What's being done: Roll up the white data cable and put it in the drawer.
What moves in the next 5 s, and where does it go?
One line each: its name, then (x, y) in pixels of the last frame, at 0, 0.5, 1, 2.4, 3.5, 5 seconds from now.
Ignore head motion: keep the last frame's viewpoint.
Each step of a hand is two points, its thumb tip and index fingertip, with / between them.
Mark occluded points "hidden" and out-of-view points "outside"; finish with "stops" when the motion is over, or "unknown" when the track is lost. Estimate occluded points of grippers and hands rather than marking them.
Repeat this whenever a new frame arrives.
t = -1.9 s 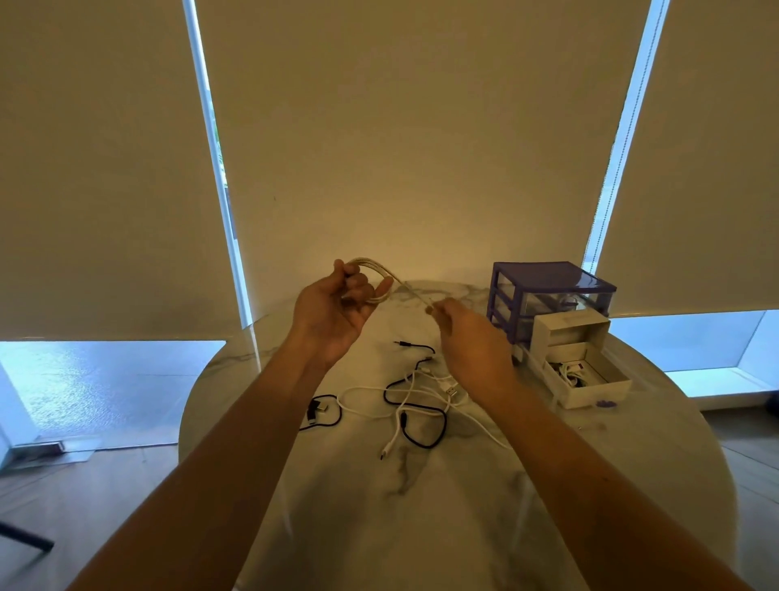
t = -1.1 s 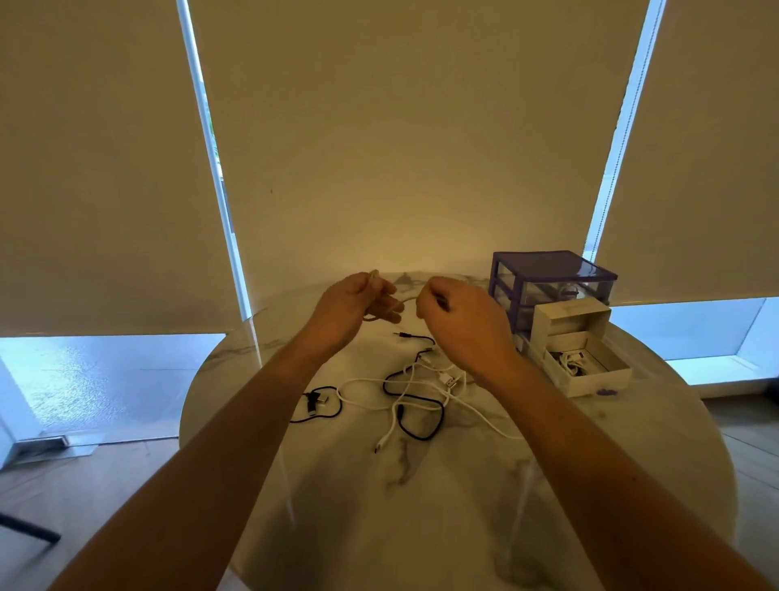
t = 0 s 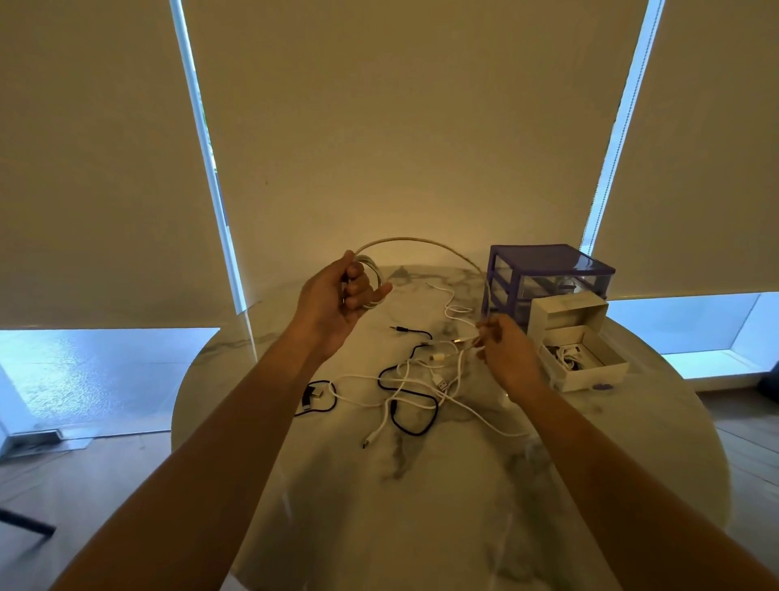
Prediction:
thick off-white data cable: (374, 266) (379, 259) (391, 264) (407, 293) (415, 304) (415, 307)
left hand: (355, 258)/(356, 278) (353, 245)/(342, 268) (370, 253)/(362, 270) (386, 273)/(391, 292) (413, 287)/(409, 274) (395, 282)/(429, 294)
right hand: (483, 328)/(476, 328) (450, 302)/(460, 307) (434, 288)/(429, 267) (426, 286)/(415, 301) (438, 298)/(427, 315) (433, 298)/(422, 313)

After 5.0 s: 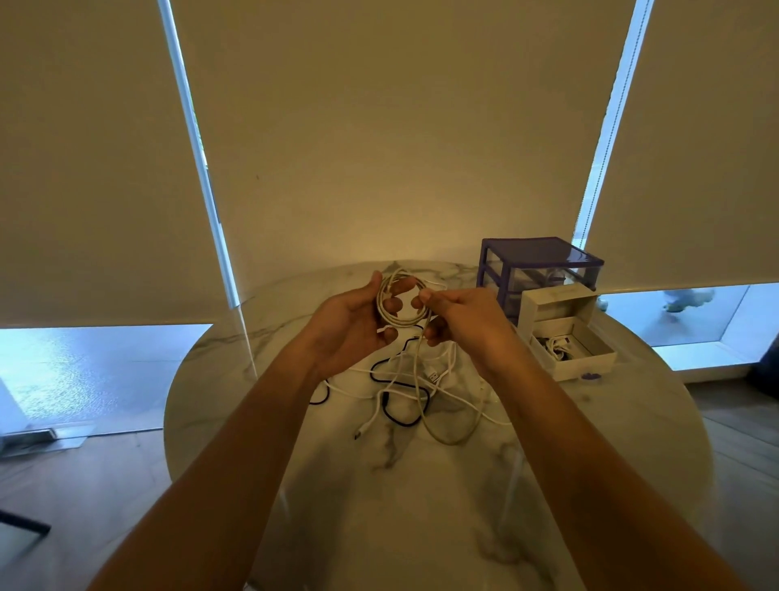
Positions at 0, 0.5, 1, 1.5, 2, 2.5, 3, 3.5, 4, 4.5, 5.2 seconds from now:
thick off-white data cable: (404, 299) (413, 296) (416, 294) (413, 305) (414, 304) (397, 303) (364, 260) (388, 269) (410, 285) (402, 285) (363, 238)
left hand: (384, 273)/(418, 285) (394, 294)/(415, 286) (390, 308)/(403, 287) (381, 310)/(404, 303) (393, 295)/(406, 295) (375, 293)/(384, 291) (340, 259)/(350, 255) (367, 267)/(378, 264) (392, 281)/(401, 279) (383, 279)/(387, 274) (340, 237)/(344, 233)
right hand: (422, 289)/(411, 304) (433, 285)/(420, 299) (439, 285)/(426, 300) (434, 294)/(422, 311) (433, 290)/(421, 306) (407, 335)/(406, 321) (446, 366)/(437, 360) (473, 299)/(472, 285) (434, 282)/(422, 276) (401, 325)/(401, 311) (432, 414)/(420, 404)

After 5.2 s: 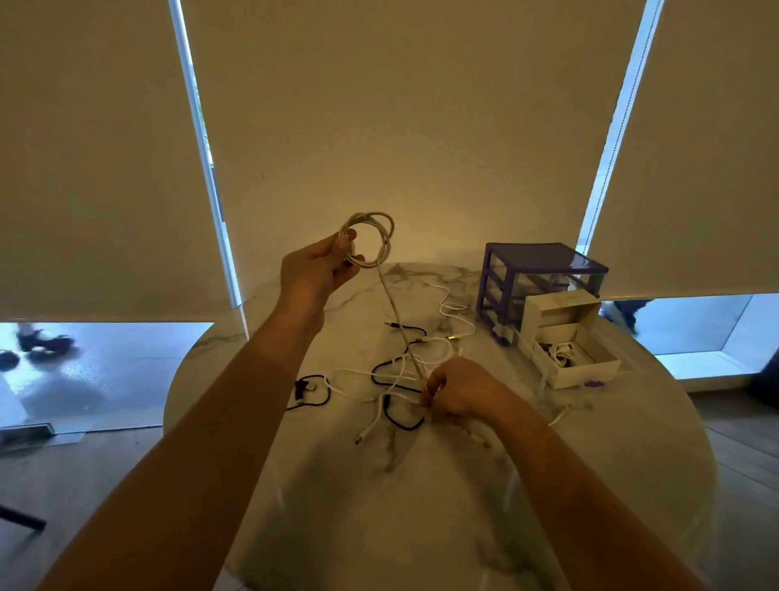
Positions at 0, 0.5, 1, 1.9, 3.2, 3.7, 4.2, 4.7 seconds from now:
thick off-white data cable: (369, 240) (386, 242) (412, 269) (407, 296) (414, 298) (421, 298) (395, 271) (374, 260)
left hand: (346, 239)/(349, 234) (361, 240)/(370, 236) (391, 268)/(401, 263) (403, 265)/(409, 272) (406, 275)/(408, 275) (410, 272)/(411, 270) (375, 250)/(379, 251) (350, 246)/(359, 245)
right hand: (434, 419)/(422, 408) (385, 310)/(399, 305) (426, 296)/(420, 293) (431, 287)/(427, 285) (454, 287)/(440, 278) (422, 316)/(425, 294) (419, 385)/(417, 371) (442, 400)/(437, 387)

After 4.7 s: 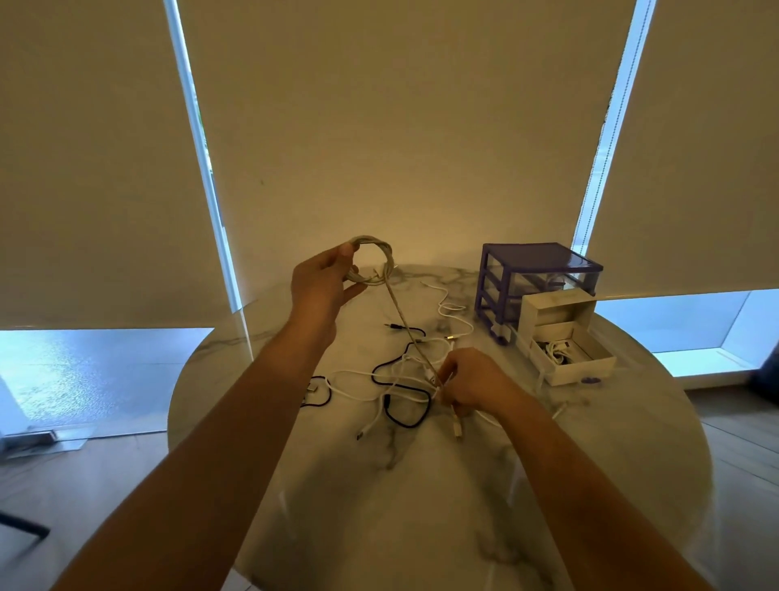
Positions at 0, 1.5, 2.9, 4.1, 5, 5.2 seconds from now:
thick off-white data cable: (371, 262) (399, 293) (417, 297) (399, 272) (411, 283) (408, 291)
left hand: (348, 248)/(357, 247) (398, 269)/(403, 282) (406, 273)/(409, 286) (380, 249)/(391, 260) (394, 270)/(407, 276) (390, 279)/(403, 285)
right hand: (441, 398)/(436, 385) (438, 318)/(433, 309) (441, 296)/(420, 290) (415, 378)/(419, 372) (428, 291)/(423, 302) (428, 299)/(427, 303)

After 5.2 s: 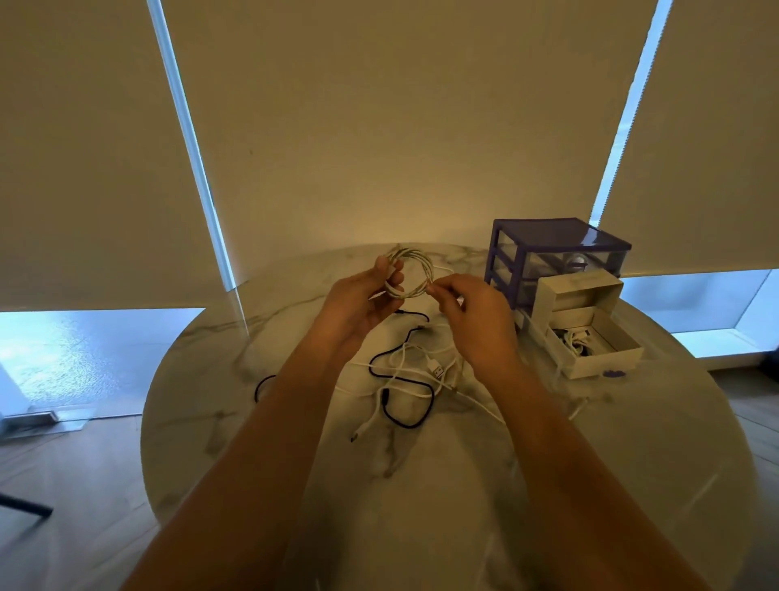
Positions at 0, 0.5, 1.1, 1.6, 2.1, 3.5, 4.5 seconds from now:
thick off-white data cable: (409, 273) (407, 279) (416, 276) (422, 276) (434, 282) (409, 303) (411, 302)
left hand: (387, 260)/(403, 267) (383, 276)/(395, 282) (393, 284)/(400, 282) (401, 290)/(405, 288) (417, 306)/(425, 301) (388, 288)/(401, 295) (389, 286)/(409, 297)
right hand: (431, 283)/(430, 287) (430, 323)/(424, 317) (469, 281)/(461, 283) (461, 283)/(445, 282) (463, 278)/(441, 273) (412, 329)/(428, 320) (431, 311)/(437, 318)

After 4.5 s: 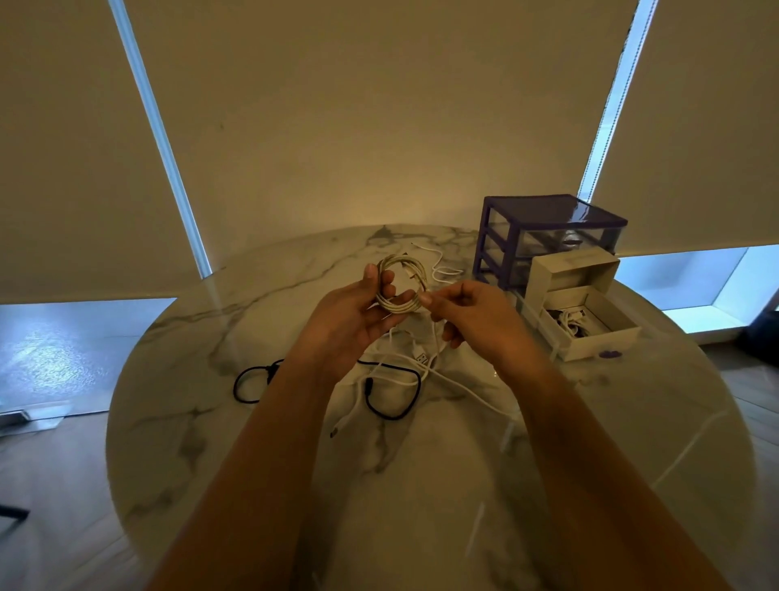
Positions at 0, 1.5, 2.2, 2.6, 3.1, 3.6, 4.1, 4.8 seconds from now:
thick off-white data cable: (400, 284) (599, 293) (570, 301) (569, 308) (564, 313) (567, 314) stops
short white USB cable: (381, 361) (381, 361) (381, 361) (381, 361) (381, 361) (381, 361) (387, 350) (377, 322)
left hand: (376, 267)/(398, 279) (559, 282)/(564, 278) (581, 326)/(540, 301) (573, 321)/(539, 303) (567, 321)/(538, 301) (501, 263)/(495, 265) (382, 328)/(377, 333) (351, 290)/(357, 296)
right hand: (421, 293)/(428, 301) (627, 290)/(626, 279) (592, 291)/(590, 301) (561, 301)/(556, 294) (576, 309)/(565, 297) (536, 292)/(532, 288) (418, 325)/(429, 336) (413, 323)/(409, 325)

